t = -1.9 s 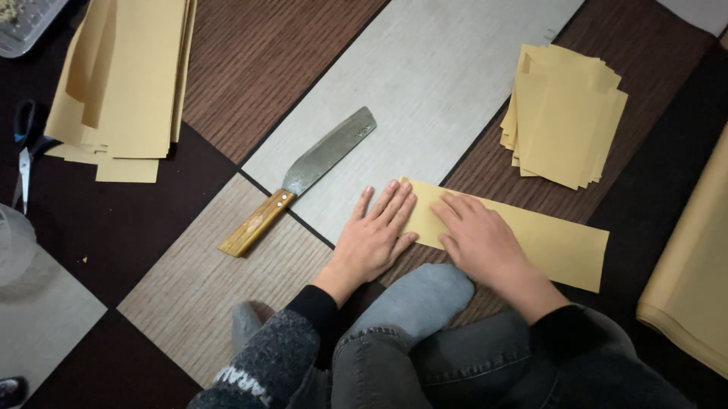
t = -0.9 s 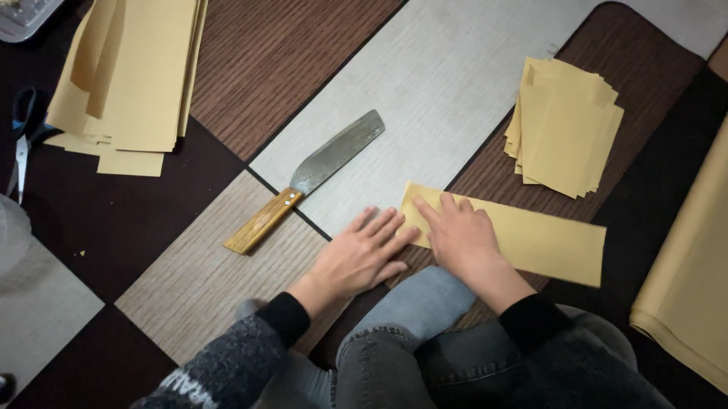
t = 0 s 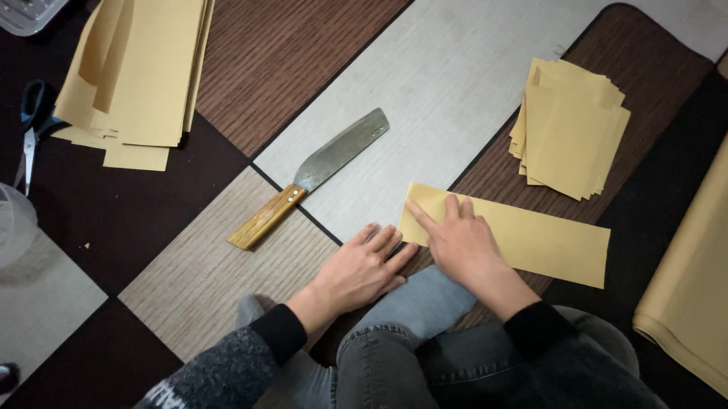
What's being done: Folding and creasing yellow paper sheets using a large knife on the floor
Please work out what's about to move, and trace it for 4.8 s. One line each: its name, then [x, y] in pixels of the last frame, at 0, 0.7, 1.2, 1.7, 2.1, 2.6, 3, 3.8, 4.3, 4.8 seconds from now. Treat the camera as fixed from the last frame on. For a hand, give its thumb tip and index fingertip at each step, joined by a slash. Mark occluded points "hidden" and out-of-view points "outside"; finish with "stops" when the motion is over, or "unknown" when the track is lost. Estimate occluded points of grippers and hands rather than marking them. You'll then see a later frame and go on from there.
folded yellow paper strip: [506, 235] [506, 235] [506, 236] [505, 237] [507, 237] [508, 237] [511, 247] [499, 260] [492, 259] [482, 258]
left hand: [405, 278]/[413, 242] [399, 274]/[410, 242] [399, 273]/[410, 240] [398, 273]/[409, 243] [399, 273]/[409, 242] [400, 267]/[406, 242] [396, 263]/[399, 242] [408, 238]/[402, 206] [428, 196]/[430, 203] [419, 203]/[418, 206]
right hand: [431, 235]/[412, 201] [428, 245]/[403, 215] [415, 225]/[406, 201] [415, 217]/[407, 194] [421, 211]/[411, 186] [418, 208]/[417, 182] [432, 217]/[440, 185] [440, 215]/[450, 210] [451, 228]/[446, 220] [453, 243]/[464, 252]

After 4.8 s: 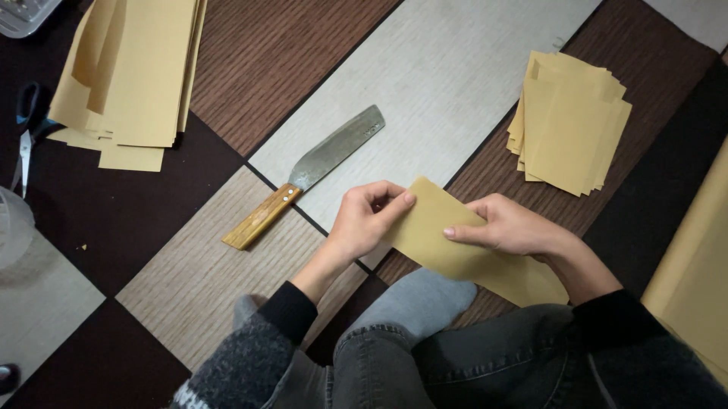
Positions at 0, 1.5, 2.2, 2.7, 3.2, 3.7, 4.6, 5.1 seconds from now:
large knife with wooden handle: [307, 173] [308, 170] [335, 185] [348, 212] [349, 210] [352, 209] [397, 200] [393, 193]
folded yellow paper strip: [478, 252] [485, 244] [505, 221] [527, 215] [529, 215] [527, 215] [490, 229] [496, 226]
left hand: [414, 198]/[413, 201] [310, 192]/[290, 160] [327, 212]/[302, 198] [333, 238]/[312, 210] [336, 236]/[314, 209] [340, 234]/[317, 210] [389, 221]/[365, 199] [383, 216]/[359, 194]
right hand: [449, 239]/[461, 247] [478, 226]/[484, 235] [517, 208]/[512, 220] [542, 194]/[527, 205] [545, 194]/[528, 205] [542, 193]/[529, 208] [493, 207]/[496, 224] [504, 206]/[504, 221]

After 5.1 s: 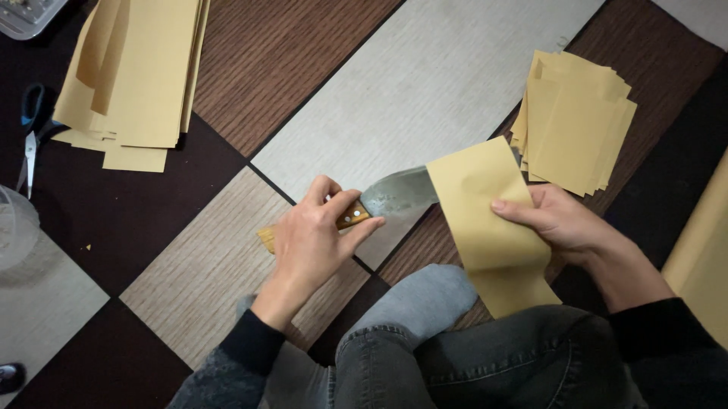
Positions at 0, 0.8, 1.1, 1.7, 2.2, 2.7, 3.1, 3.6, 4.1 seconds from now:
large knife with wooden handle: [390, 195] [380, 199] [368, 200] [392, 198] [381, 202] [391, 198] [374, 197] [400, 198] [381, 198]
folded yellow paper strip: [491, 227] [496, 228] [506, 227] [493, 229] [498, 230] [496, 231] [503, 228] [491, 233] [500, 230]
left hand: [380, 218]/[356, 197] [370, 220]/[347, 197] [359, 223]/[335, 199] [382, 222]/[359, 197] [370, 223]/[349, 201] [381, 220]/[358, 198] [364, 221]/[341, 196] [390, 220]/[368, 193] [371, 220]/[350, 197]
right hand: [499, 208]/[499, 223] [506, 215]/[503, 229] [519, 208]/[511, 221] [501, 219]/[504, 235] [509, 217]/[507, 229] [507, 219]/[504, 234] [514, 214]/[508, 225] [495, 222]/[496, 243] [511, 214]/[508, 229]

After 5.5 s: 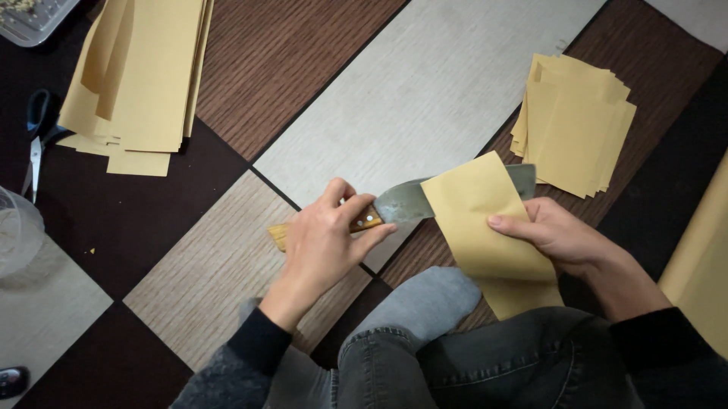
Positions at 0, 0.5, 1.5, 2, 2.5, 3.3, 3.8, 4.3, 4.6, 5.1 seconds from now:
large knife with wooden handle: [403, 203] [385, 200] [393, 202] [394, 205] [404, 204] [401, 210] [386, 203] [403, 206] [399, 202] [386, 203]
left hand: [392, 224]/[370, 201] [375, 223]/[351, 198] [383, 225]/[360, 200] [384, 228]/[361, 205] [395, 227]/[374, 202] [396, 235]/[371, 212] [376, 226]/[354, 200] [396, 229]/[373, 204] [391, 225]/[369, 198] [377, 225]/[356, 204]
right hand: [495, 224]/[493, 240] [501, 222]/[499, 235] [493, 227]/[492, 240] [490, 227]/[489, 240] [486, 230]/[484, 245] [481, 232]/[483, 248] [499, 229]/[498, 243] [485, 234]/[485, 247] [487, 233]/[486, 247] [492, 232]/[495, 248]

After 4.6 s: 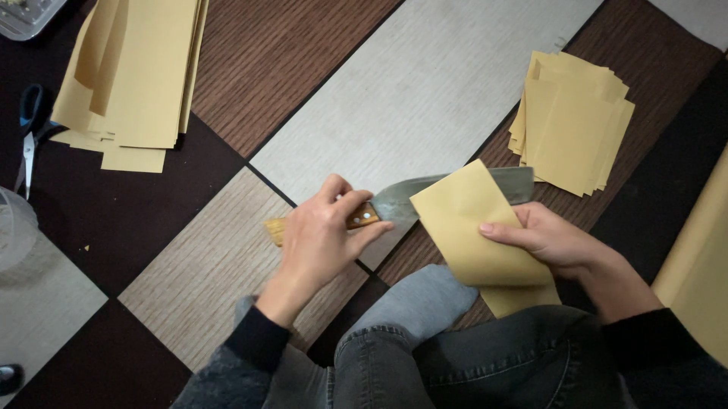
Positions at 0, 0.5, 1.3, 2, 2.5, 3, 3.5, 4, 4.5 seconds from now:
large knife with wooden handle: [398, 201] [385, 202] [379, 200] [368, 201] [365, 200] [283, 152] [302, 184] stops
folded yellow paper strip: [480, 236] [483, 235] [485, 236] [487, 236] [488, 236] [495, 233] [516, 214] [499, 215] [452, 183]
left hand: [391, 224]/[368, 197] [376, 224]/[355, 202] [370, 223]/[346, 196] [359, 224]/[334, 195] [357, 223]/[331, 192] [279, 179]/[264, 183] [303, 199]/[283, 201] [329, 195]/[313, 183] [423, 199]/[412, 172]
right hand: [487, 232]/[486, 246] [491, 232]/[495, 247] [493, 235]/[498, 251] [497, 235]/[498, 250] [497, 234]/[501, 248] [500, 221]/[502, 234] [525, 186]/[528, 191] [525, 171]/[523, 135] [487, 175]/[469, 148]

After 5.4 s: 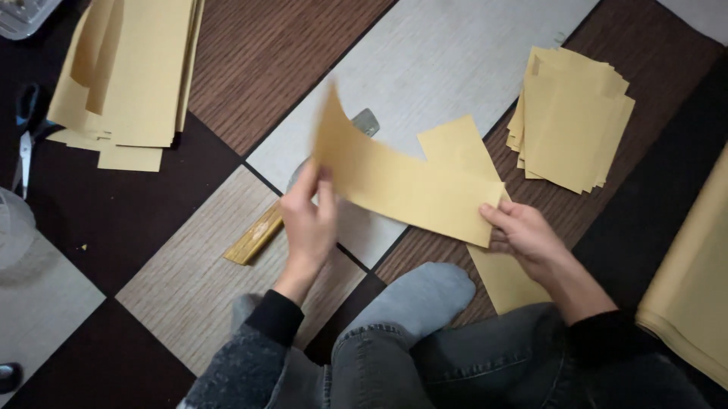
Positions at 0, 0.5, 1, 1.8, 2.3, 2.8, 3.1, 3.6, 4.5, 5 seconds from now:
folded yellow paper strip: [398, 187] [424, 205] [423, 210] [427, 210] [425, 208] [424, 210] [421, 209] stops
left hand: [326, 173]/[333, 164] [419, 231]/[431, 197] [436, 253]/[434, 214] [393, 234]/[394, 191] [389, 229]/[392, 193] [386, 224]/[391, 189] [384, 224]/[389, 189] stops
right hand: [485, 211]/[481, 214] [467, 216]/[464, 225] [463, 216]/[467, 227] [468, 218]/[470, 231] [473, 209]/[475, 213] [469, 216]/[473, 218] [466, 219]/[470, 219] [463, 222]/[466, 221] stops

